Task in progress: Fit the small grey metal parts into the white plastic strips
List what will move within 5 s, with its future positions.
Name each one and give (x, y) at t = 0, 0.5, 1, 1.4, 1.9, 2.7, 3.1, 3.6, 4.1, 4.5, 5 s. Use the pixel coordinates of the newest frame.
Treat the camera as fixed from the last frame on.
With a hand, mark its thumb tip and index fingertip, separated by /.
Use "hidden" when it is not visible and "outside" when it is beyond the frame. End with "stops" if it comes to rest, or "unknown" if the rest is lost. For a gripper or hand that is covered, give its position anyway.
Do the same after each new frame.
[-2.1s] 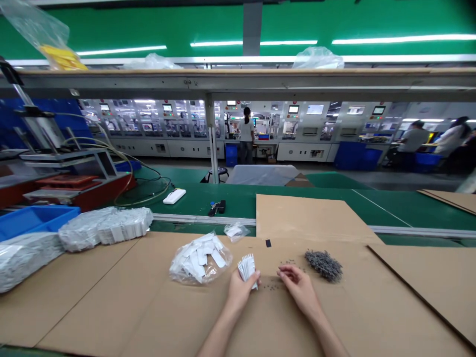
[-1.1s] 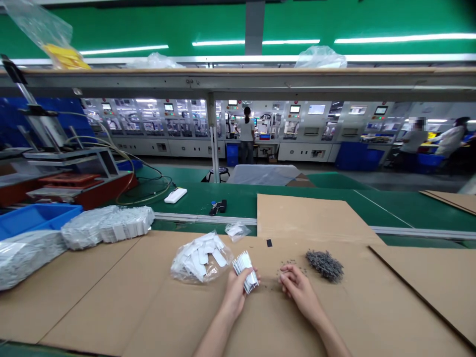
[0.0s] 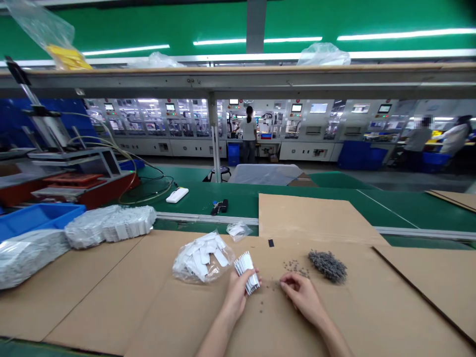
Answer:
bunch of white plastic strips: (247, 271) (254, 272) (257, 275) (256, 276) (254, 274) (249, 273) (237, 270) (254, 274) (257, 278) (253, 274) (254, 275)
white plastic strip: hidden hidden hidden (268, 279) (265, 277) (259, 279) (249, 284) hidden hidden hidden hidden
small grey metal part: (281, 283) (272, 281) (270, 282) (272, 278) (271, 278) hidden hidden hidden hidden hidden hidden
left hand: (255, 269)/(252, 265) (267, 277)/(264, 273) (267, 277)/(266, 275) (267, 280)/(263, 271) (265, 277)/(261, 270) (260, 277)/(254, 273) (241, 258)/(243, 262) (264, 273)/(261, 273) (270, 278)/(268, 274) (264, 273)/(261, 271) (266, 275)/(262, 274)
right hand: (282, 283)/(281, 284) (276, 281)/(275, 282) (276, 283)/(271, 282) (276, 280)/(274, 281) (275, 279)/(272, 280) (277, 278)/(277, 282) (276, 286)/(275, 289) (273, 280)/(275, 288) (277, 277)/(277, 282) (273, 281)/(271, 287) (272, 283)/(271, 288)

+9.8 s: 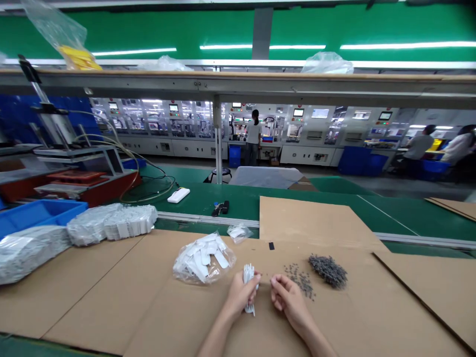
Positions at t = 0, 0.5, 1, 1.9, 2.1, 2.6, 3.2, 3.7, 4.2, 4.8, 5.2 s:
bunch of white plastic strips: (249, 284) (253, 284) (251, 281) (249, 278) (251, 280) (250, 279) (239, 274) stops
left hand: (260, 275)/(259, 276) (266, 280)/(264, 282) (259, 273)/(258, 274) (258, 273)/(253, 275) (261, 275)/(258, 277) (260, 275)/(256, 276) (251, 266)/(245, 271) (253, 268)/(249, 272) (255, 269)/(250, 273) stops
right hand: (274, 279)/(273, 284) (272, 283)/(270, 283) (268, 287)/(266, 289) (265, 288)/(264, 291) (267, 291)/(267, 292) (269, 289)/(268, 293) (292, 282)/(292, 283) (299, 273)/(298, 278) (295, 275)/(292, 279) stops

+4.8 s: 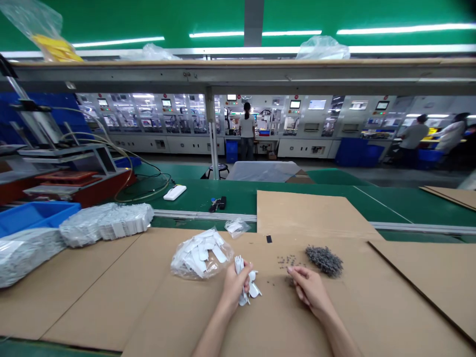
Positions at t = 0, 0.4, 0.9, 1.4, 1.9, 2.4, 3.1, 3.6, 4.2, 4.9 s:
bunch of white plastic strips: (239, 269) (239, 269) (240, 269) (241, 270) (249, 277) (251, 277) (252, 276) (239, 270) (242, 270) (248, 273)
white plastic strip: hidden hidden hidden hidden hidden hidden (261, 284) (251, 276) (254, 276) (258, 278)
small grey metal part: (288, 267) (287, 267) (290, 266) (287, 267) (266, 282) (266, 281) (265, 280) hidden hidden hidden
left hand: (252, 264)/(247, 267) (253, 264)/(248, 268) (253, 265)/(248, 267) (254, 265)/(249, 268) (265, 276)/(260, 274) (267, 277)/(262, 277) (259, 270)/(258, 265) (248, 262)/(245, 257) (251, 263)/(247, 264) (254, 266)/(253, 263)
right hand: (291, 268)/(291, 275) (291, 268)/(290, 273) (293, 266)/(290, 270) (289, 269)/(288, 273) (270, 283)/(268, 284) (271, 282)/(268, 281) (268, 281)/(265, 283) (266, 311)/(265, 310) (274, 282)/(273, 281) (270, 283)/(270, 285)

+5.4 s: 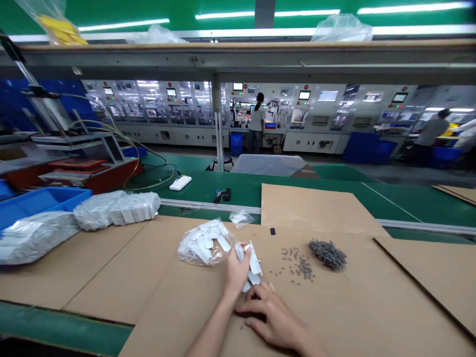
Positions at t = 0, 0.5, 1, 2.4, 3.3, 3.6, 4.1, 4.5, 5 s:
bunch of white plastic strips: (242, 257) (246, 256) (254, 262) (251, 260) (254, 263) (254, 263) (254, 263) (253, 261) (237, 261)
white plastic strip: (254, 260) (256, 260) (264, 268) (262, 266) (263, 269) (265, 270) (264, 270) (264, 269) (254, 275)
left hand: (251, 249)/(248, 247) (254, 251)/(252, 247) (263, 258)/(261, 255) (259, 257)/(257, 254) (262, 260)/(262, 257) (263, 260)/(262, 258) (262, 259)/(261, 256) (262, 258)/(260, 257) (243, 247)/(244, 246)
right hand: (249, 323)/(239, 314) (272, 270)/(272, 272) (271, 264)/(273, 271) (268, 268)/(268, 274) (269, 269)/(268, 275) (271, 267)/(271, 274) (271, 268)/(270, 275) (269, 269)/(270, 277) (279, 273)/(280, 274)

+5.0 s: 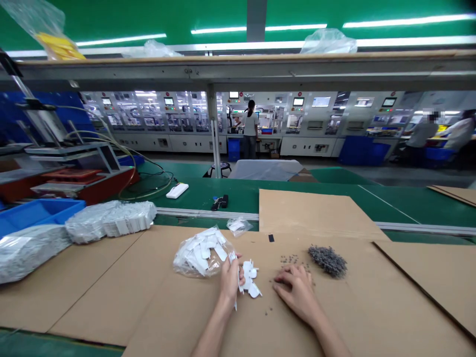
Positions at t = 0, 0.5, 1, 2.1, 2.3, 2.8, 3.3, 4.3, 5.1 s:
bunch of white plastic strips: (234, 272) (246, 270) (250, 271) (255, 272) (255, 273) (257, 275) (239, 268) (258, 275) (260, 280)
left hand: (240, 257)/(242, 255) (254, 263)/(252, 266) (256, 267)/(254, 274) (261, 270)/(260, 257) (263, 272)/(261, 258) (263, 270)/(264, 263) (247, 261)/(246, 254) (263, 269)/(265, 272) (266, 273)/(268, 277)
right hand: (278, 284)/(279, 284) (269, 281)/(266, 282) (271, 286)/(264, 286) (270, 277)/(267, 277) (270, 280)/(269, 285) (269, 280)/(268, 286) (273, 313)/(271, 308) (271, 283)/(273, 294) (270, 282)/(275, 294)

